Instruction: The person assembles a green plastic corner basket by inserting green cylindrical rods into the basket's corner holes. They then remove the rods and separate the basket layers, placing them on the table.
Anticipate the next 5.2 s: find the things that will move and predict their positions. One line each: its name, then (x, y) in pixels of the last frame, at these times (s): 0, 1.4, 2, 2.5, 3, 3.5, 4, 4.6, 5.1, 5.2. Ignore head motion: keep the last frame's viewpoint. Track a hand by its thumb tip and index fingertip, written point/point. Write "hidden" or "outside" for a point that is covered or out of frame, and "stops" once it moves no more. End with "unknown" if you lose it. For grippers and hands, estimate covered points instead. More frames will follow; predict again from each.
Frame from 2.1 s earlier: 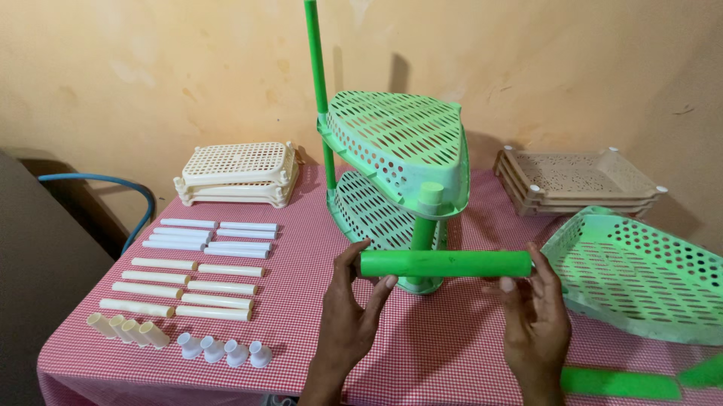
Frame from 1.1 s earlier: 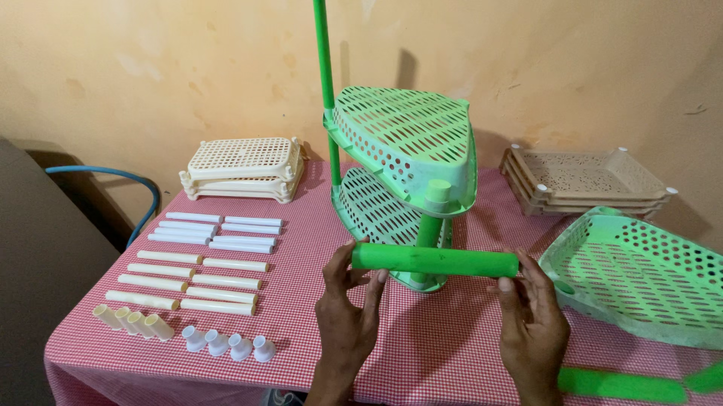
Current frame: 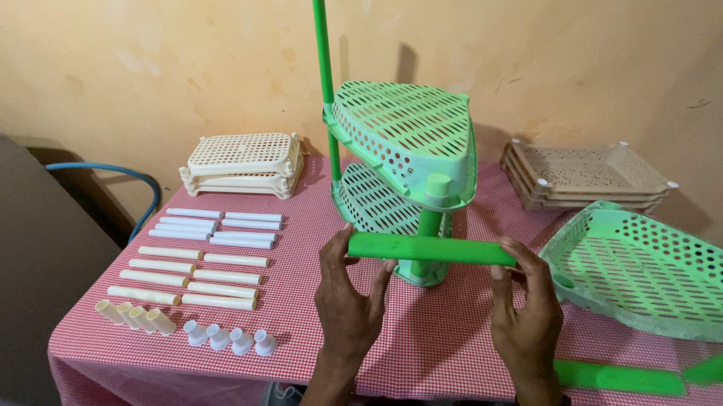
left hand: (392, 262)/(347, 226) (396, 259)/(351, 223) (399, 263)/(356, 231) (399, 260)/(357, 224) (398, 260)/(357, 229) (382, 252)/(362, 258) (355, 251)/(364, 263) (354, 246)/(369, 270) (351, 242)/(371, 268) (350, 241)/(371, 265)
right hand: (494, 270)/(507, 245) (494, 268)/(513, 240) (499, 268)/(522, 239) (505, 273)/(521, 245) (509, 273)/(515, 253) (520, 271)/(516, 255) (526, 269)/(516, 248) (525, 268)/(513, 245) (516, 270)/(514, 241) (515, 272)/(516, 243)

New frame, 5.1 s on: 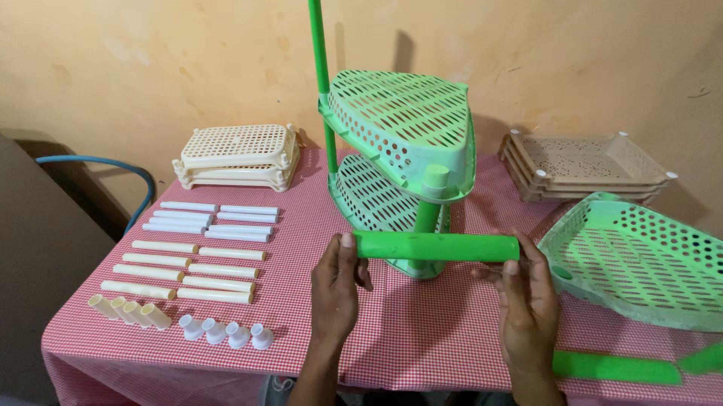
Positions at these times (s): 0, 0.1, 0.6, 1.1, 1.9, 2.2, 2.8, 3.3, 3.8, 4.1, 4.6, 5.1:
green plastic rod: (436, 247) (438, 247) (455, 244) (468, 266) (458, 259) (459, 259) (466, 259) (449, 244) (450, 263) (465, 258) (471, 267) (461, 268)
left hand: (345, 235)/(366, 261) (344, 234)/(366, 259) (413, 263)/(390, 226) (449, 267)/(448, 237) (441, 269)/(441, 237) (441, 269)/(439, 239) (439, 271)/(432, 242) (407, 274)/(386, 246) (474, 292)/(460, 254) (488, 284)/(479, 245) (520, 309)/(519, 281) (487, 284)/(470, 249)
right hand: (513, 261)/(511, 231) (513, 264)/(514, 234) (525, 279)/(539, 257) (458, 291)/(510, 269) (442, 269)/(486, 252) (441, 268)/(487, 248) (477, 272)/(519, 242) (527, 228)/(514, 216) (477, 244)/(449, 229) (454, 265)/(454, 228) (435, 277)/(438, 240) (455, 274)/(443, 247)

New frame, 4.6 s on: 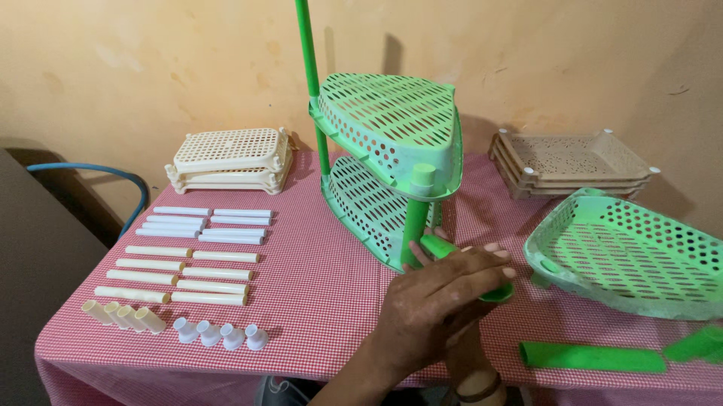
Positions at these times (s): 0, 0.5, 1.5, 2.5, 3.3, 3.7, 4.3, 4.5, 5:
green plastic rod: (461, 264) (451, 265) (436, 252) (429, 253) (431, 261) (437, 265) (459, 270) (468, 265) (444, 264)
left hand: (506, 302)/(503, 273) (474, 278)/(457, 245) (375, 258)/(372, 231) (343, 244)/(365, 243) (347, 252)/(374, 253) (366, 260)/(383, 257) (418, 294)/(405, 264) (416, 294)/(402, 262) (393, 297)/(378, 258)
right hand: (427, 275)/(429, 239) (447, 271)/(435, 246) (512, 251)/(502, 240) (512, 255)/(504, 231) (520, 258)/(504, 242) (534, 257)/(512, 268) (550, 259)/(532, 240) (531, 265)/(547, 235) (495, 276)/(509, 251)

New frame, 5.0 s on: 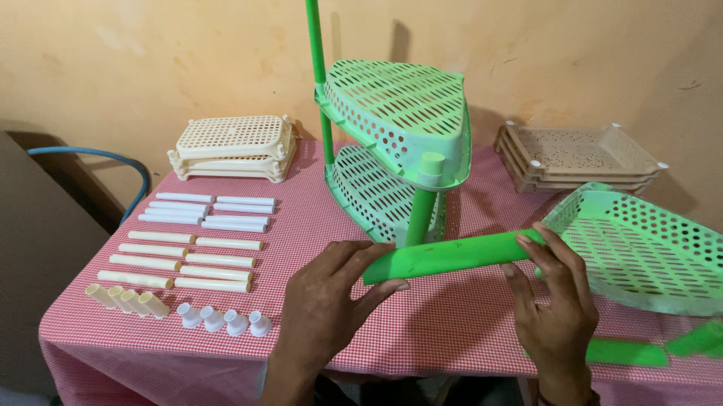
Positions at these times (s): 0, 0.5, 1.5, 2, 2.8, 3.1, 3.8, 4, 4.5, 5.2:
green plastic rod: (454, 255) (534, 272) (585, 313) (567, 318) (569, 315) (581, 318) stops
left hand: (403, 287)/(388, 247) (487, 295)/(476, 254) (553, 318)/(544, 292) (542, 319)/(530, 301) (552, 308)/(535, 277) (579, 314)/(563, 257) (620, 267)/(610, 196) (611, 233)/(602, 168) (565, 195)/(562, 164) (540, 183)/(540, 180)
right hand: (504, 268)/(521, 243) (589, 290)/(613, 263) (612, 345)/(620, 316) (596, 345)/(599, 321) (597, 349)/(604, 321) (618, 332)/(639, 298) (625, 278)/(691, 214) (619, 237)/(655, 176) (593, 196)/(603, 162) (595, 187)/(595, 175)

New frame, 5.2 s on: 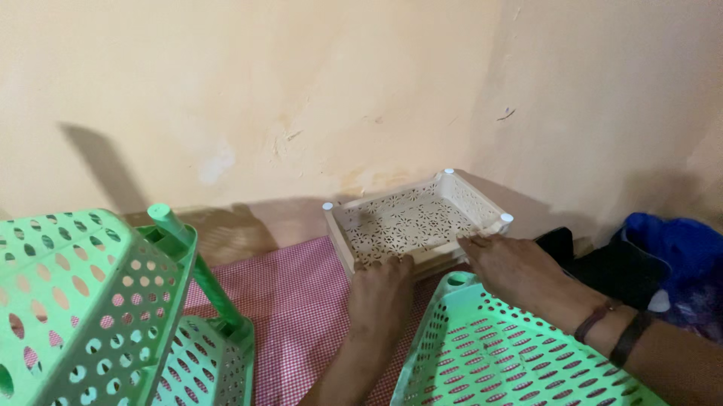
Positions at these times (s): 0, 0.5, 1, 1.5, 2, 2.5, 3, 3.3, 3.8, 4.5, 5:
green tiered corner basket rack: (96, 321) (96, 321) (96, 321) (96, 321) (96, 321) (96, 321) (96, 321) (96, 321) (96, 321) (96, 321) (149, 318)
left hand: (401, 277)/(401, 270) (428, 286)/(410, 237) outside/(517, 395) outside outside outside outside outside unknown
right hand: (471, 263)/(467, 240) (466, 289)/(469, 229) outside/(572, 361) outside outside outside outside outside unknown

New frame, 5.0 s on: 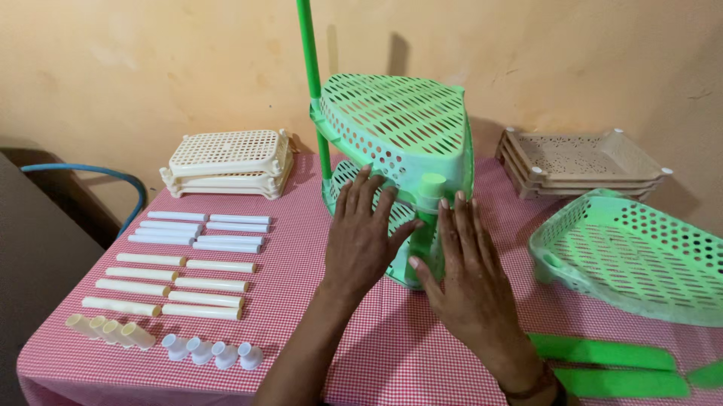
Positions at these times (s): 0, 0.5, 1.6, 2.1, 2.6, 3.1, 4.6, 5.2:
green tiered corner basket rack: (394, 165) (396, 171) (401, 182) (407, 182) (413, 196) (413, 192) (417, 187) (414, 174)
left hand: (419, 223)/(392, 186) (456, 226)/(426, 181) (310, 147)/(270, 128) (314, 174)/(284, 161) (385, 228)/(350, 200) (446, 231)/(409, 196) (426, 219)/(420, 187) (425, 197)/(413, 162)
right hand: (411, 262)/(449, 202) (444, 248)/(490, 199) (392, 246)/(437, 191) (430, 226)/(494, 181) (478, 182)/(510, 151) (462, 189)/(498, 149) (429, 203)/(464, 154) (423, 177)/(457, 131)

